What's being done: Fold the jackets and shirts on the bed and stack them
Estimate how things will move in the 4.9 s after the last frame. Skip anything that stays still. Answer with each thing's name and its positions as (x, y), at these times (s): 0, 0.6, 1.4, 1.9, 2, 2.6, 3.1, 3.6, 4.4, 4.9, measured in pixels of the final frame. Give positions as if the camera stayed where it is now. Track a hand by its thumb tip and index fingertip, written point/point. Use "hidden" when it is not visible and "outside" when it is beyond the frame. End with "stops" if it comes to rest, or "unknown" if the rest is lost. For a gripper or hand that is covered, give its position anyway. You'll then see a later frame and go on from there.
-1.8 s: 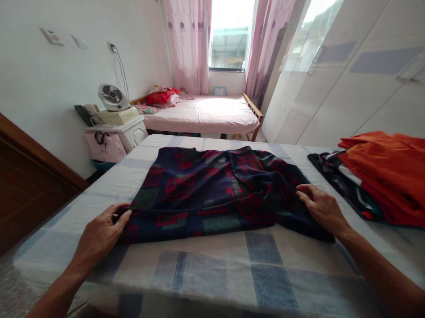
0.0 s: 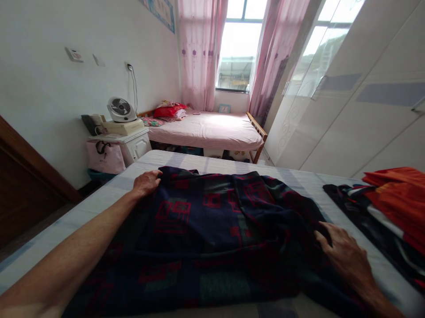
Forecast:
dark navy shirt with red and green pattern: (222, 240) (223, 234) (224, 229) (224, 229) (224, 228) (229, 230) (234, 227) (241, 231) (229, 237) (229, 237)
left hand: (160, 179)/(162, 173) (144, 260)/(152, 240) (130, 234)/(136, 221) (143, 248)/(149, 226) (142, 249)/(149, 227) (151, 238)/(157, 220) (255, 178)/(252, 173) (268, 150)/(267, 148) (172, 288)/(175, 275) (176, 242)/(177, 221)
right hand: (317, 229)/(318, 222) (317, 231)/(309, 220) (314, 225)/(310, 218) (356, 299)/(351, 294) (363, 294)/(356, 288) (320, 270)/(308, 266) (321, 271)/(308, 267) (320, 269)/(309, 266) (324, 269)/(321, 262) (326, 269)/(316, 261)

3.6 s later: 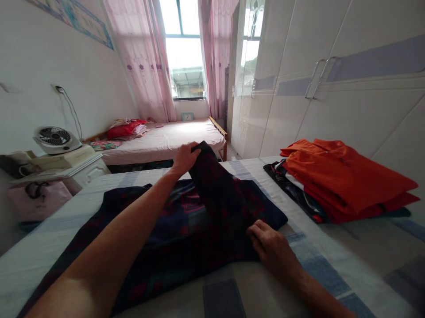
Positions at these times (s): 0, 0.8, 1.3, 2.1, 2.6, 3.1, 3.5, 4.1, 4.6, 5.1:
dark navy shirt with red and green pattern: (186, 230) (171, 239) (168, 239) (169, 234) (172, 233) (178, 234) (176, 232) (175, 230) (166, 240) (170, 244)
left hand: (201, 151)/(202, 149) (100, 315)/(114, 301) (102, 266)/(109, 244) (94, 293)/(112, 270) (133, 276)/(140, 252) (109, 202)/(116, 191) (114, 192)/(117, 194) (112, 201)/(117, 192) (73, 226)/(80, 222) (56, 258)/(79, 247)
right hand: (254, 237)/(247, 238) (255, 236)/(253, 231) (253, 234)/(248, 232) (254, 245)/(245, 245) (232, 241)/(226, 232) (227, 172)/(230, 168) (220, 170)/(221, 171) (218, 173)/(220, 173) (239, 182)/(239, 179) (244, 200)/(241, 200)

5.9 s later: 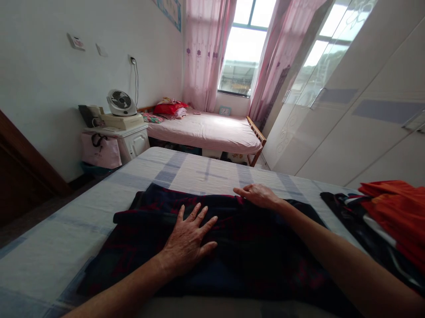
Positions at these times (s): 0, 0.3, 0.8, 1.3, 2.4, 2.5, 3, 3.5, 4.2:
left hand: (217, 245)/(218, 218) (218, 245)/(219, 220) (218, 243)/(219, 219) (218, 244)/(218, 219) (218, 243)/(218, 219) (217, 243)/(218, 219) (212, 238)/(215, 219) (188, 214)/(193, 212) (157, 191)/(156, 187)
right hand: (236, 191)/(245, 202) (243, 195)/(243, 200) (253, 196)/(244, 191) (264, 188)/(259, 188) (286, 184)/(283, 181) (296, 181)/(295, 175) (325, 287)/(310, 268) (312, 216)/(299, 211) (288, 204)/(279, 198)

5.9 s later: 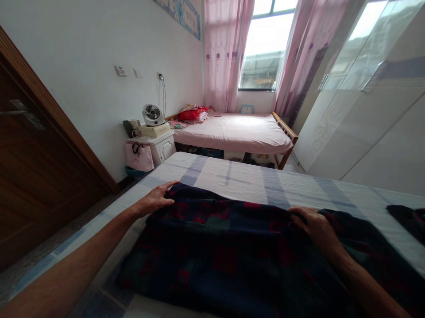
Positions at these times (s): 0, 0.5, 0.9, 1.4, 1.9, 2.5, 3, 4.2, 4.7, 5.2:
dark navy shirt with red and green pattern: (249, 254) (248, 257) (246, 255) (247, 254) (240, 260) (240, 258) (243, 252) (260, 267) (257, 263) (259, 263)
left hand: (176, 202)/(180, 182) (172, 201)/(177, 185) (162, 191)/(160, 192) (170, 191)/(167, 182) (168, 221)/(174, 205) (166, 221)/(174, 218) (185, 206)/(183, 192) outside/(204, 308) (176, 240)/(174, 232) (184, 217)/(185, 210)
right hand: (292, 215)/(287, 212) (293, 215)/(288, 212) (301, 212)/(296, 207) (299, 211)/(293, 209) (314, 208)/(306, 205) (341, 214)/(342, 212) (339, 218)/(336, 205) (369, 267)/(345, 248) (357, 249)/(352, 255) (354, 228)/(346, 235)

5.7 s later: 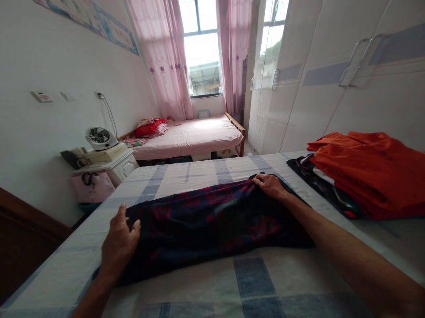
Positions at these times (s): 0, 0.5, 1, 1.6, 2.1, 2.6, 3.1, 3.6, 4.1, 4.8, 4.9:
dark navy shirt with red and green pattern: (206, 225) (208, 223) (210, 224) (212, 223) (210, 223) (214, 223) (217, 222) (213, 223) stops
left hand: (141, 216)/(130, 201) (222, 231)/(226, 232) (178, 211)/(178, 201) (128, 215)/(128, 212) (132, 220)/(129, 234) (137, 227)/(136, 234) (133, 222)/(133, 222) (136, 216)/(136, 212) (129, 212)/(129, 218) (118, 210)/(119, 196) (118, 210)/(123, 202)
right hand: (253, 179)/(253, 182) (252, 179)/(253, 182) (244, 201)/(239, 190) (260, 201)/(255, 189) (264, 212)/(258, 202) (266, 213)/(258, 204) (265, 215)/(259, 205) (265, 215)/(258, 208) (265, 216)/(257, 210) (203, 194)/(204, 190) (204, 192)/(204, 191)

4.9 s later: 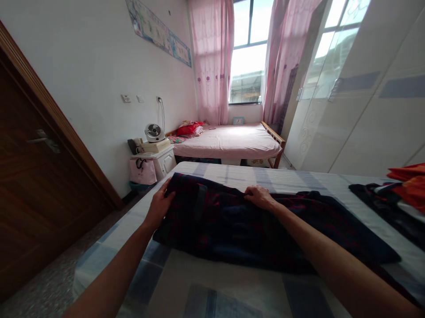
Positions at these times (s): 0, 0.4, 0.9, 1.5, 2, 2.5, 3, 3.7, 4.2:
dark navy shirt with red and green pattern: (256, 228) (258, 229) (272, 223) (317, 237) (312, 237) (311, 239) (310, 237) (315, 238) (309, 238)
left hand: (179, 194)/(180, 188) (187, 215)/(186, 213) (225, 198)/(222, 187) (305, 207)/(298, 193) (291, 242)/(281, 226) (271, 248)/(277, 231) (284, 254)/(290, 260) (282, 257)/(294, 265) (282, 261)/(288, 268)
right hand: (246, 197)/(245, 196) (232, 199)/(228, 190) (234, 189)/(217, 188) (355, 223)/(350, 221) (340, 227)/(335, 218) (378, 221)/(373, 233) (361, 256)/(356, 269) (357, 205)/(351, 203) (366, 225)/(354, 210)

